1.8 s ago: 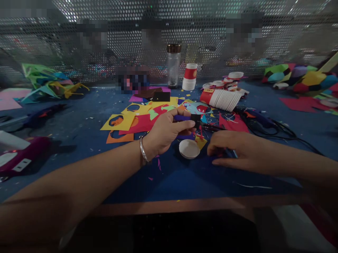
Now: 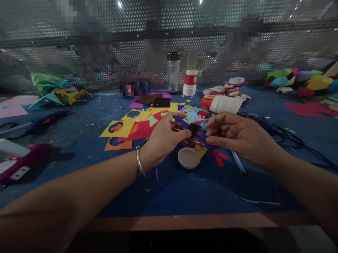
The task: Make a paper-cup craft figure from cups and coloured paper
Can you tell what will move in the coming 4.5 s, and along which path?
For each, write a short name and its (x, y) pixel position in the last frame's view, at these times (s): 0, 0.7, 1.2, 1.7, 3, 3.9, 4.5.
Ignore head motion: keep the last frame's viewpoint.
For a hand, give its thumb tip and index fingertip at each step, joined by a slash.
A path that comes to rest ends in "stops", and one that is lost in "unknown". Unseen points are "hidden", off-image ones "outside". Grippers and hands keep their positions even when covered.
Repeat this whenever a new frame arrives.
white paper cup base: (189, 158) (189, 158) (189, 158) (189, 158) (189, 144) (195, 143) (196, 141)
purple paper strip with black square: (190, 127) (197, 132) (199, 133) (199, 134) (198, 129) (191, 141) (192, 141)
left hand: (192, 133)/(186, 117) (202, 140)/(196, 122) (207, 146)/(199, 127) (205, 145)/(199, 126) (194, 160)/(190, 139) (195, 157)/(201, 135) (198, 157)/(201, 134)
right hand: (202, 144)/(206, 129) (201, 145)/(205, 130) (201, 145)/(203, 134) (198, 145)/(208, 143) (204, 138)/(213, 137) (200, 149)/(207, 146) (203, 147)/(209, 144)

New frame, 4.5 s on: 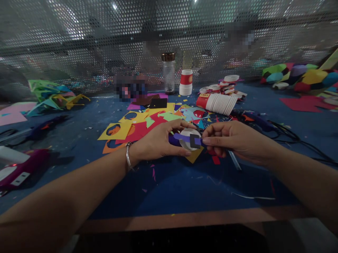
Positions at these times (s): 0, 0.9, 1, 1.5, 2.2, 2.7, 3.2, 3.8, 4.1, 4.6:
white paper cup base: (190, 140) (191, 138) (191, 138) (191, 138) (190, 138) (171, 122) (173, 120) (175, 123) (176, 122) (177, 124)
purple paper strip with black square: (188, 140) (187, 137) (187, 137) (188, 137) (188, 137) (191, 129) (191, 151) stops
dark-handled scissors: hidden hidden hidden hidden hidden hidden (211, 134) (211, 134) (213, 130) (216, 122)
small purple paper piece: (199, 141) (199, 138) (199, 138) (199, 138) (199, 138) (203, 131) hidden hidden hidden hidden
left hand: (194, 156)/(196, 133) (195, 153)/(197, 129) (195, 153)/(197, 129) (194, 153)/(196, 128) (196, 155)/(197, 131) (179, 134)/(174, 116) (183, 127)/(172, 111) (172, 111)/(176, 112) (173, 110)/(181, 110) (173, 116)/(183, 117)
right hand: (197, 146)/(204, 143) (197, 143)/(206, 142) (197, 143)/(206, 143) (197, 143)/(207, 144) (196, 141)/(208, 144) (201, 133)/(213, 137) (203, 133)/(215, 141) (222, 129)/(226, 132) (209, 137)/(210, 137) (216, 126)/(223, 129)

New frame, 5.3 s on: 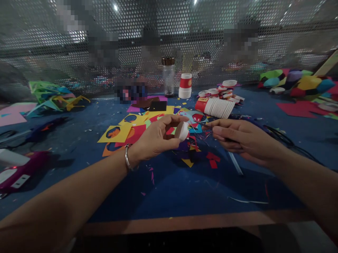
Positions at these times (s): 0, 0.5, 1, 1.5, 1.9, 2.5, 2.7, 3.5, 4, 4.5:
white paper cup base: (182, 131) (183, 130) (186, 132) (186, 134) (185, 131) (188, 133) (188, 134) (187, 138) (194, 147) (194, 147)
dark-handled scissors: (207, 126) (203, 136) (205, 137) (206, 137) (207, 137) (209, 136) (209, 138) (210, 133) (210, 135) (212, 138)
left hand: (183, 145)/(188, 122) (185, 145)/(186, 122) (190, 145)/(189, 123) (193, 146)/(189, 125) (193, 142)/(186, 122) (192, 146)/(192, 129) (193, 147)/(194, 130) (188, 126)/(193, 135) (201, 139)/(195, 144) (200, 145)/(198, 144)
right hand: (208, 129)/(205, 131) (205, 138)/(199, 138) (206, 138)/(200, 142) (207, 141)/(201, 143) (208, 139)/(202, 142) (211, 137)/(207, 141) (211, 139)/(207, 141) (208, 141)/(206, 137) (203, 137)/(208, 138) (200, 142)/(206, 145)

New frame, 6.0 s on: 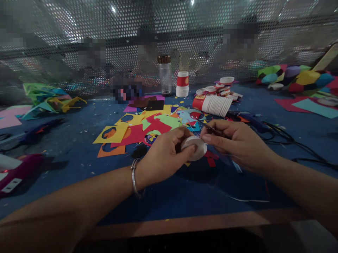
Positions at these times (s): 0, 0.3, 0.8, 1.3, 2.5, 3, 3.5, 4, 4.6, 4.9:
white paper cup base: (194, 148) (185, 136) (187, 136) (187, 136) (192, 140) (190, 139) (191, 141) (177, 131) (171, 125) (170, 123)
dark-handled scissors: (209, 129) (204, 128) (205, 131) (204, 131) (206, 133) (206, 133) (206, 136) (210, 132) (203, 142) (193, 140)
left hand: (197, 148)/(194, 145) (190, 134)/(184, 135) (194, 134)/(185, 136) (193, 134)/(184, 137) (204, 139)/(184, 139) (201, 139)/(184, 139) (197, 142)/(186, 142) (184, 131)/(184, 125) (169, 117)/(178, 119) (166, 117)/(178, 116)
right hand: (196, 139)/(205, 140) (204, 130)/(214, 142) (200, 136)/(209, 145) (201, 136)/(208, 146) (204, 138)/(215, 150) (204, 140)/(214, 148) (203, 142)/(213, 151) (203, 133)/(219, 141) (200, 143)/(200, 138) (195, 153)/(195, 152)

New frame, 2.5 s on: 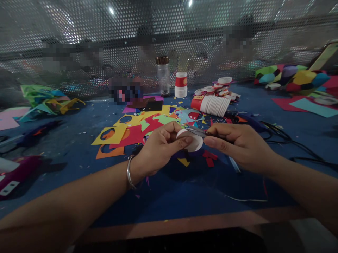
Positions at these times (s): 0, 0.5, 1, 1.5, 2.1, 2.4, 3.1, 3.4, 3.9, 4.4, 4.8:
white paper cup base: (190, 141) (188, 140) (189, 142) (175, 132) (170, 126) (168, 124) (167, 125) (176, 134) (186, 146) (187, 147) (184, 144)
purple paper strip with black square: (185, 155) (185, 155) (185, 155) (185, 155) (185, 155) (185, 155) (187, 155) (188, 138) (185, 144) (184, 147) (181, 143)
dark-handled scissors: (204, 134) (204, 133) (204, 136) (208, 132) (201, 143) (191, 140) stops
small purple paper piece: hidden hidden hidden hidden hidden hidden hidden (198, 140) (193, 145) (192, 148) (193, 145)
left hand: (201, 140)/(182, 139) (199, 139)/(183, 140) (194, 143)/(184, 143) (182, 131)/(182, 126) (167, 117)/(176, 119) (164, 117)/(176, 116) (164, 120)/(174, 116) (172, 126)/(183, 128) (180, 135)/(192, 141) (184, 137)/(193, 144) (179, 134)/(188, 140)
right hand: (202, 138)/(212, 150) (202, 140)/(212, 148) (201, 142)/(211, 151) (201, 133)/(217, 141) (199, 143)/(199, 138) (194, 153)/(193, 152) (195, 153)/(201, 154) (194, 141)/(203, 143) (189, 147)/(199, 145) (188, 151)/(199, 144) (190, 149)/(199, 141)

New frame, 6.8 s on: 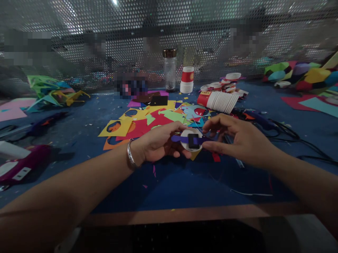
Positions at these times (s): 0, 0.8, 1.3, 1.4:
white paper cup base: (191, 140) (195, 152) (194, 168) (194, 168)
purple paper strip with black square: (189, 141) (193, 153) (193, 168) (193, 168)
small purple paper piece: (200, 141) (204, 153) (205, 166) (205, 166)
left hand: (186, 129)/(196, 136) (179, 129)/(178, 132) (186, 148)/(183, 136) (185, 146)/(182, 136)
right hand: (199, 145)/(202, 133) (197, 167)/(191, 146) (202, 162)/(198, 150) (204, 146)/(205, 145)

